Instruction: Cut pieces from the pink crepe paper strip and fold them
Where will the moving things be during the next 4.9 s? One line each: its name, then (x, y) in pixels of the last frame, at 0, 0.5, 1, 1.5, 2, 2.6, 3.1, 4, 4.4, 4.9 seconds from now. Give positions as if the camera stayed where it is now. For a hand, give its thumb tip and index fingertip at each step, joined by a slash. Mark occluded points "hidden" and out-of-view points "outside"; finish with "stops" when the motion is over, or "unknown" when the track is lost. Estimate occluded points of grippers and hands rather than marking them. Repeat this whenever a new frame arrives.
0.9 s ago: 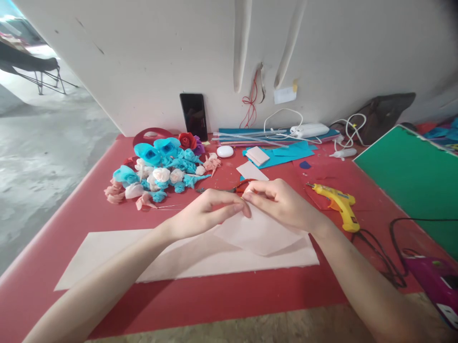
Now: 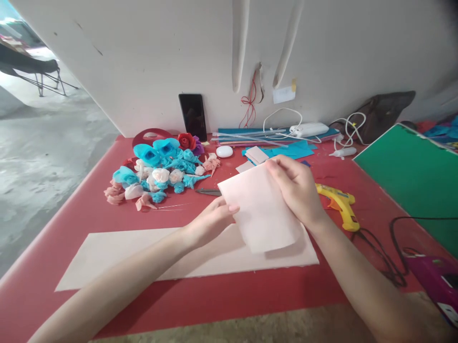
small pink crepe paper piece: (260, 209) (248, 193) (246, 188) (255, 208) (255, 213) (253, 224) (255, 234) (250, 253) (251, 226) (257, 228)
left hand: (242, 204)/(258, 197) (243, 199)/(243, 204) (237, 192)/(238, 196) (227, 195)/(233, 207) (224, 202)/(238, 219) (226, 214)/(234, 234) (216, 220)/(231, 242) (243, 214)/(233, 249) (230, 200)/(233, 232) (244, 209)/(256, 222)
right hand: (268, 160)/(271, 177) (256, 175)/(250, 178) (261, 186)/(248, 178) (267, 185)/(268, 195) (272, 192)/(276, 205) (276, 201)/(279, 217) (277, 206)/(283, 228) (253, 231)/(260, 247) (278, 182)/(273, 197) (251, 188)/(255, 201)

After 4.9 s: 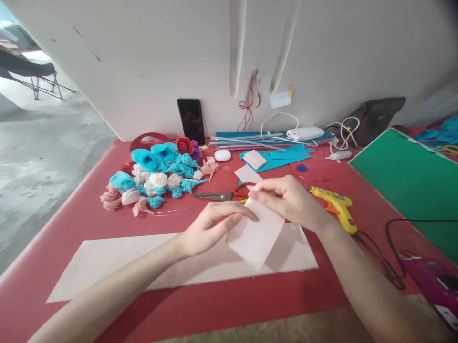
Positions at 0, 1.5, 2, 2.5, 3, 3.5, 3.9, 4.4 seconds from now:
small pink crepe paper piece: (256, 232) (240, 173) stops
long pink crepe paper strip: (190, 265) (190, 265) (182, 256) (182, 253) (179, 284) (178, 265) (171, 263) (162, 257)
scissors with red and yellow handles: (230, 196) (230, 196) (230, 196) (230, 196) (230, 196) (230, 196) (229, 201) (302, 206)
left hand: (243, 215)/(255, 227) (244, 241)/(244, 263) (230, 265)/(236, 243) (217, 278)/(232, 253) unknown
right hand: (249, 194)/(253, 206) (264, 175)/(264, 176) (258, 204)/(259, 210) (271, 270)/(257, 253) (288, 255)/(277, 261) (257, 203)/(243, 195) (254, 207)/(235, 192) (293, 216)/(287, 205)

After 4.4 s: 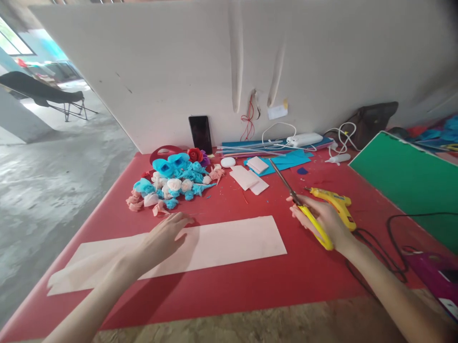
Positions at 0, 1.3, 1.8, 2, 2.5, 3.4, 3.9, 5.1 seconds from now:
long pink crepe paper strip: (177, 252) (145, 256) (145, 251) (147, 251) (154, 246) stops
scissors with red and yellow handles: (299, 203) (313, 241) (299, 230) (296, 227) (285, 232) (274, 237) (278, 236) (273, 238)
left hand: (184, 230)/(195, 223) (227, 225)/(235, 218) (229, 218)/(236, 210) (240, 217)/(243, 214) (241, 212)/(245, 208) (238, 224)/(250, 223) stops
right hand: (292, 212)/(287, 203) (340, 245)/(308, 231) (314, 232)/(292, 218) (313, 229)/(290, 212) (299, 228)/(277, 214) (284, 230)/(265, 224) (292, 230)/(274, 228) (288, 233)/(272, 232)

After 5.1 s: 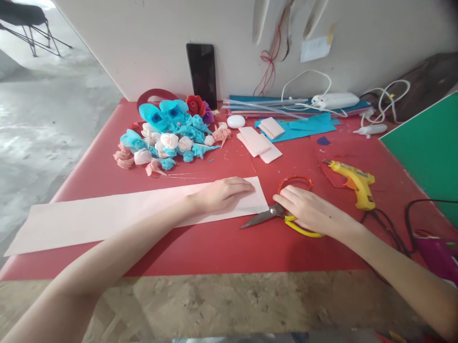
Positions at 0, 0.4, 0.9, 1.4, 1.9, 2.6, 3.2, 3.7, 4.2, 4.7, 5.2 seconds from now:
long pink crepe paper strip: (142, 209) (142, 209) (142, 209) (142, 209) (142, 209) (142, 209) (142, 209) (170, 203) (187, 203) stops
scissors with red and yellow handles: (278, 210) (281, 213) (285, 214) (272, 216) (276, 222) (261, 219) (261, 222) (287, 215) (304, 212) (292, 209) (291, 206)
left hand: (243, 192)/(256, 193) (244, 193)/(256, 194) (246, 194)/(257, 195) (247, 194)/(257, 194) (245, 194)/(257, 194) (238, 194)/(255, 192) (240, 193)/(256, 193) (232, 187)/(252, 193) (237, 195)/(254, 199) stops
right hand: (296, 206)/(277, 203) (301, 208)/(281, 206) (294, 216)/(280, 201) (285, 212)/(271, 208) (291, 217)/(277, 211) (275, 215)/(258, 205) (276, 216)/(255, 211) (301, 214)/(278, 206) (321, 208)/(295, 196) (309, 204)/(286, 190) (311, 207)/(285, 192)

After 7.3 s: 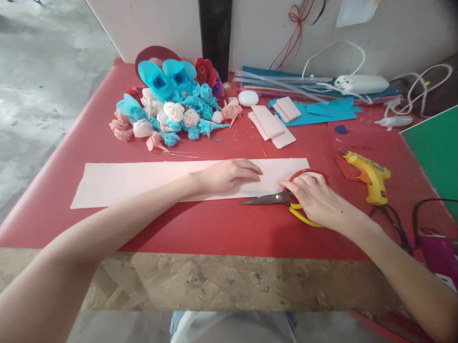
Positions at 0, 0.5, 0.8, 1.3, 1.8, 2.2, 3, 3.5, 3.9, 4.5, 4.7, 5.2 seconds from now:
scissors with red and yellow handles: (285, 197) (283, 197) (285, 197) (288, 201) (277, 199) (269, 197) (271, 201) (267, 200) (257, 197) (259, 201) (261, 202) (245, 200)
left hand: (246, 175)/(262, 184) (246, 177)/(262, 184) (245, 175)/(262, 183) (246, 175)/(262, 184) (247, 177)/(263, 183) (252, 176)/(264, 178) (255, 177)/(264, 178) (254, 178)/(265, 178) (242, 174)/(267, 164) (250, 174)/(267, 165) (249, 174)/(267, 165) (250, 178)/(266, 166)
right hand: (301, 194)/(281, 181) (305, 193)/(280, 181) (309, 195)/(282, 187) (306, 199)/(286, 187) (296, 197)/(278, 187) (291, 195)/(270, 186) (293, 197)/(274, 194) (289, 199)/(271, 191) (280, 196)/(264, 190) (283, 197)/(266, 196) (284, 199)/(266, 194) (265, 197)/(252, 192)

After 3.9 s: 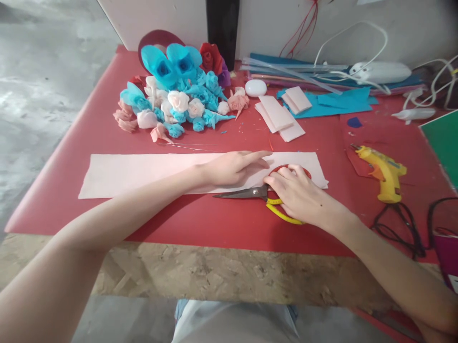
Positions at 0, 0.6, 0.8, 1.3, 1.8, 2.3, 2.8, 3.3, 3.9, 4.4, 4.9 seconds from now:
long pink crepe paper strip: (202, 173) (202, 173) (202, 173) (202, 173) (202, 173) (217, 173) (247, 181) stops
scissors with red and yellow handles: (262, 191) (265, 195) (266, 196) (249, 194) (250, 197) (267, 197) (298, 201) (289, 202) (288, 200) (291, 203) (276, 200)
left hand: (247, 168)/(274, 157) (255, 168)/(274, 158) (255, 167)/(273, 158) (256, 171)/(273, 159) (253, 172)/(272, 164) (240, 164)/(270, 172) (252, 177)/(268, 186) stops
right hand: (286, 190)/(269, 185) (289, 191)/(272, 190) (291, 194)/(272, 188) (271, 191)/(257, 186) (270, 190)/(259, 191) (282, 195)/(260, 186) (318, 199)/(290, 189) (306, 196)/(282, 183) (306, 194)/(280, 185) (312, 198)/(285, 182) (293, 194)/(271, 180)

